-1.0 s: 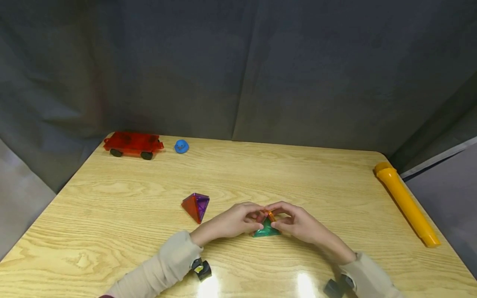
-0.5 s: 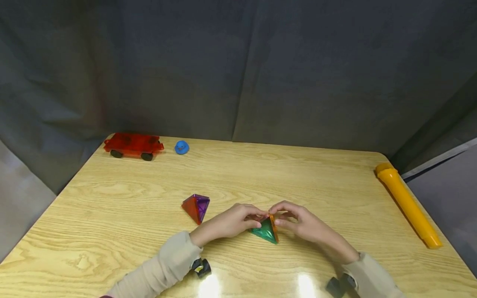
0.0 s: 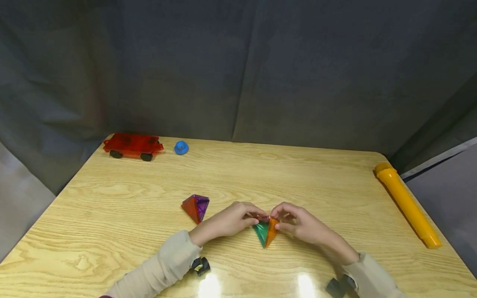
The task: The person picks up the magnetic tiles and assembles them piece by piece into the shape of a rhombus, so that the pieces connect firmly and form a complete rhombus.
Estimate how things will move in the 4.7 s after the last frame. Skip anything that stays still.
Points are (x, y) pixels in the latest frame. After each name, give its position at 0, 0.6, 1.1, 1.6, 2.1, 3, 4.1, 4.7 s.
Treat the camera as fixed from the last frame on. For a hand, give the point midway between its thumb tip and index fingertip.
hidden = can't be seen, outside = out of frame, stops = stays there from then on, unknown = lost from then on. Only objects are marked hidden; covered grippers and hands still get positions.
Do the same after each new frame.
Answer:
green and orange magnetic tile pyramid: (266, 230) (267, 226) (267, 226) (268, 224) (265, 218) (259, 214) (257, 213) (256, 209)
red and purple magnetic tile pyramid: (196, 207) (196, 207) (197, 207) (208, 210) (227, 211) (240, 212) stops
left hand: (269, 216) (228, 184) (209, 200) (220, 205) (240, 207) (252, 205) stops
right hand: (278, 220) (277, 219) (273, 221) (273, 219) (270, 213) (264, 208) (260, 205) (259, 202)

